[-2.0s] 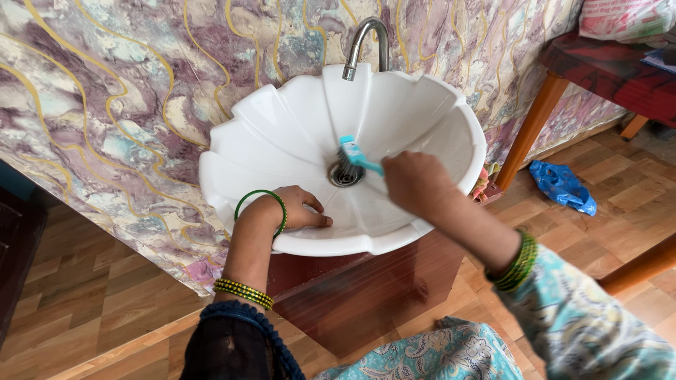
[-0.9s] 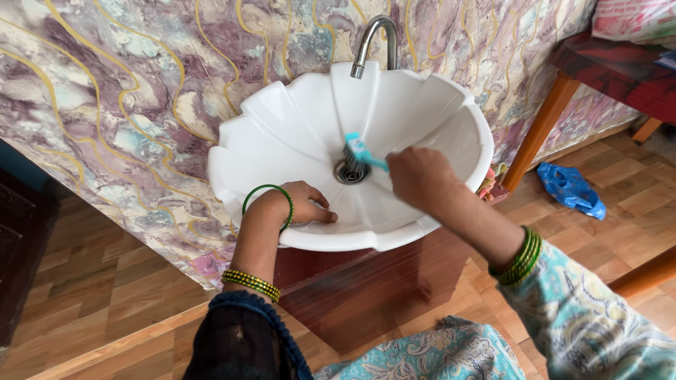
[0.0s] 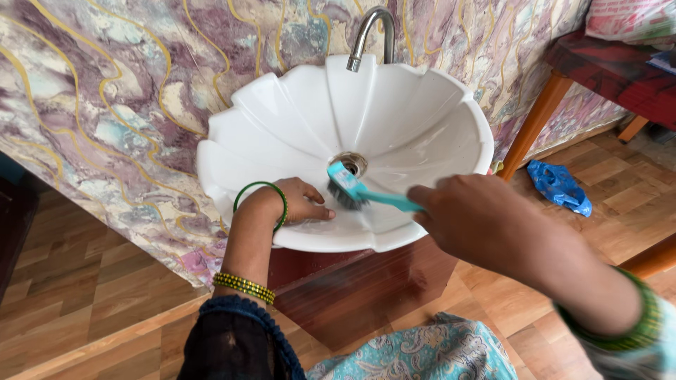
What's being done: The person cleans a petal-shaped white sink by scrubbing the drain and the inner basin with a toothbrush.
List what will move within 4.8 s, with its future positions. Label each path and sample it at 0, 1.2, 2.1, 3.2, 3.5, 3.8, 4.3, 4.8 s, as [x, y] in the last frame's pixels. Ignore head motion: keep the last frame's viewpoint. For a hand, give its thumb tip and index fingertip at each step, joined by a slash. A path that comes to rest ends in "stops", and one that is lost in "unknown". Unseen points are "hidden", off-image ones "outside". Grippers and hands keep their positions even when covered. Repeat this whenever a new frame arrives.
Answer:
turquoise scrub brush: [378, 197] [375, 181] [401, 162] [395, 165] [364, 179] [392, 169] [379, 164] [365, 160]
right hand: [424, 218]/[423, 205] [406, 196]/[412, 193] [424, 178]/[430, 176] [415, 179]/[423, 176] [390, 194]/[398, 190] [414, 184]/[423, 183] [406, 176]/[408, 177] [391, 172]/[394, 173]

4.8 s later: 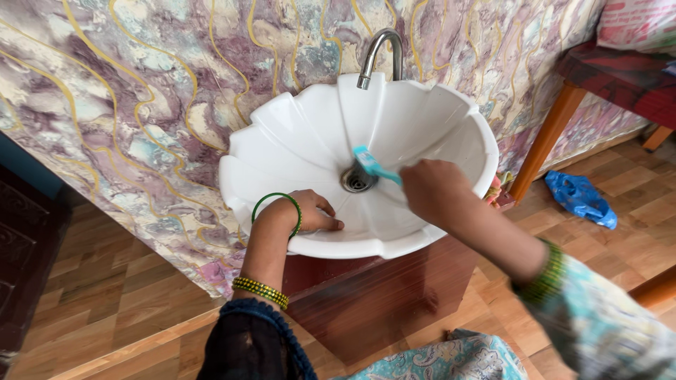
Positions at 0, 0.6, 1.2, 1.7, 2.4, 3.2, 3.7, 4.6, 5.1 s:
turquoise scrub brush: [384, 173] [396, 176] [406, 179] [396, 175] [353, 196] [387, 203] [399, 200] [379, 183] [369, 181]
right hand: [410, 185]/[413, 186] [420, 187]/[425, 187] [428, 191]/[435, 193] [418, 185]/[423, 187] [380, 219]/[359, 202] [412, 224]/[389, 207] [434, 211]/[403, 196] [402, 198]/[378, 179] [385, 199]/[361, 187]

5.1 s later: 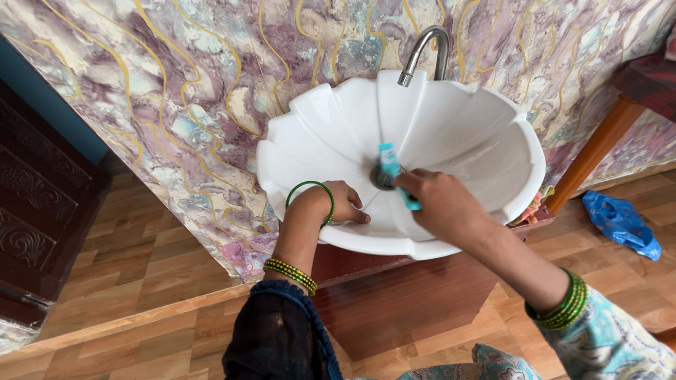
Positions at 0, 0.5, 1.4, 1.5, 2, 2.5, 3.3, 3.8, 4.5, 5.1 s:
turquoise scrub brush: [398, 178] [392, 186] [428, 199] [413, 205] [421, 206] [416, 195] [408, 208] [407, 173] [405, 171] [376, 181]
left hand: [366, 223]/[356, 207] [367, 224]/[357, 207] [367, 223]/[358, 206] [365, 223]/[357, 206] [364, 222]/[355, 204] [367, 223]/[358, 206] [370, 223]/[358, 209] [368, 206]/[360, 185] [408, 181]/[401, 171] [387, 189]/[376, 181]
right hand: [413, 199]/[389, 184] [412, 212]/[388, 189] [457, 215]/[430, 191] [452, 228]/[420, 206] [460, 227]/[427, 202] [446, 222]/[413, 198] [434, 236]/[404, 208] [420, 194]/[414, 173] [423, 178]/[421, 161] [416, 203]/[426, 186]

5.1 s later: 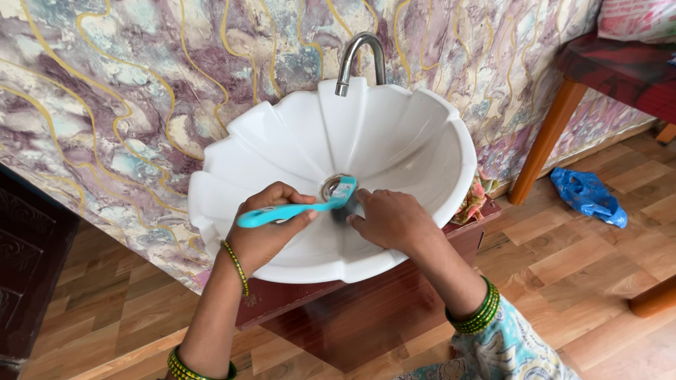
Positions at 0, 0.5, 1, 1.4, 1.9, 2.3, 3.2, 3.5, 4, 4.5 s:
turquoise scrub brush: [303, 207] [308, 205] [306, 208] [287, 205] [288, 204] [301, 182] [305, 193] [290, 203] [280, 212] [277, 206]
left hand: [313, 214]/[304, 206] [305, 213]/[306, 203] [307, 220]/[307, 207] [286, 212]/[284, 204] [284, 205]/[285, 200] [300, 187]/[297, 178] [305, 198]/[306, 191] [286, 206]/[286, 202] [279, 224]/[274, 218] [278, 209]/[274, 204]
right hand: [352, 220]/[364, 201] [352, 218]/[356, 202] [353, 207]/[358, 193] [355, 205]/[359, 192] [359, 200]/[362, 188] [358, 199]/[362, 187] [357, 200]/[361, 188] [362, 200]/[365, 188] [346, 217]/[353, 196] [350, 211]/[358, 195]

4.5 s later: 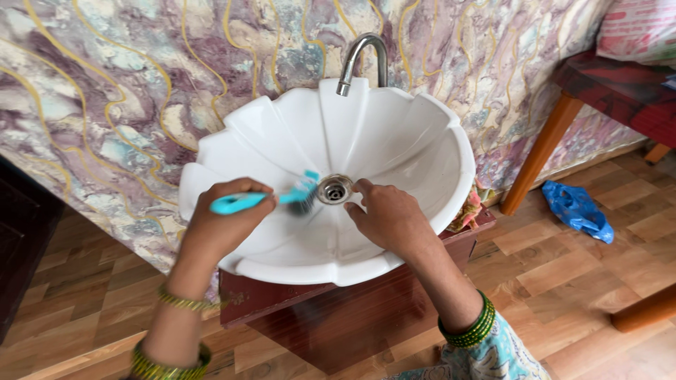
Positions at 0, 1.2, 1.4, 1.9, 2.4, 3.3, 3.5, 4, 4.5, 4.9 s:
turquoise scrub brush: [274, 198] [288, 205] [307, 180] [313, 185] [311, 191] [354, 204] [387, 213] [383, 217] [364, 196] [357, 189]
left hand: [275, 202]/[271, 196] [283, 205]/[286, 201] [310, 186]/[303, 180] [312, 189]/[310, 183] [310, 195]/[309, 188] [366, 233]/[355, 226] [378, 243]/[381, 230] [327, 221]/[323, 213] [304, 215]/[295, 201] [311, 218]/[300, 210]
right hand: [349, 207]/[358, 190] [357, 196]/[365, 182] [357, 195]/[363, 183] [357, 193]/[364, 180] [359, 194]/[364, 180] [353, 213]/[360, 201] [386, 231]/[384, 214] [416, 229]/[414, 211] [394, 208]/[396, 198] [377, 203]/[387, 197]

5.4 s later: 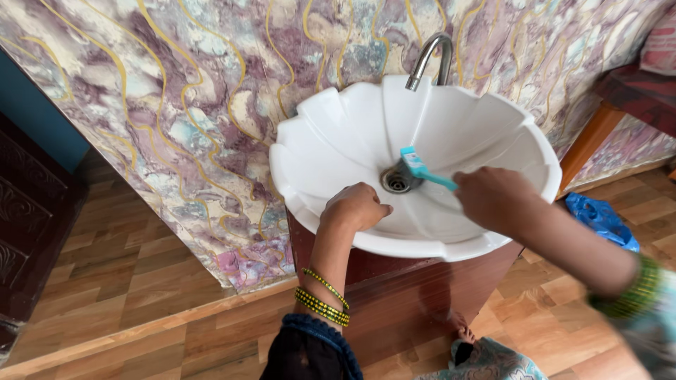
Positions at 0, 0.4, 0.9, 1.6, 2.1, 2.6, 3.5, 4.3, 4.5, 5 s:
turquoise scrub brush: [436, 179] [423, 180] [417, 188] [422, 177] [421, 175] [420, 188] [464, 196] [407, 191] [436, 183] [426, 174]
right hand: [456, 192]/[462, 186] [444, 193]/[452, 193] [440, 198]/[449, 198] [440, 188]/[446, 185] [439, 189]/[444, 187] [441, 198]/[447, 196] [501, 214]/[513, 213] [429, 201]/[436, 200] [455, 194]/[464, 193] [448, 184]/[453, 187]

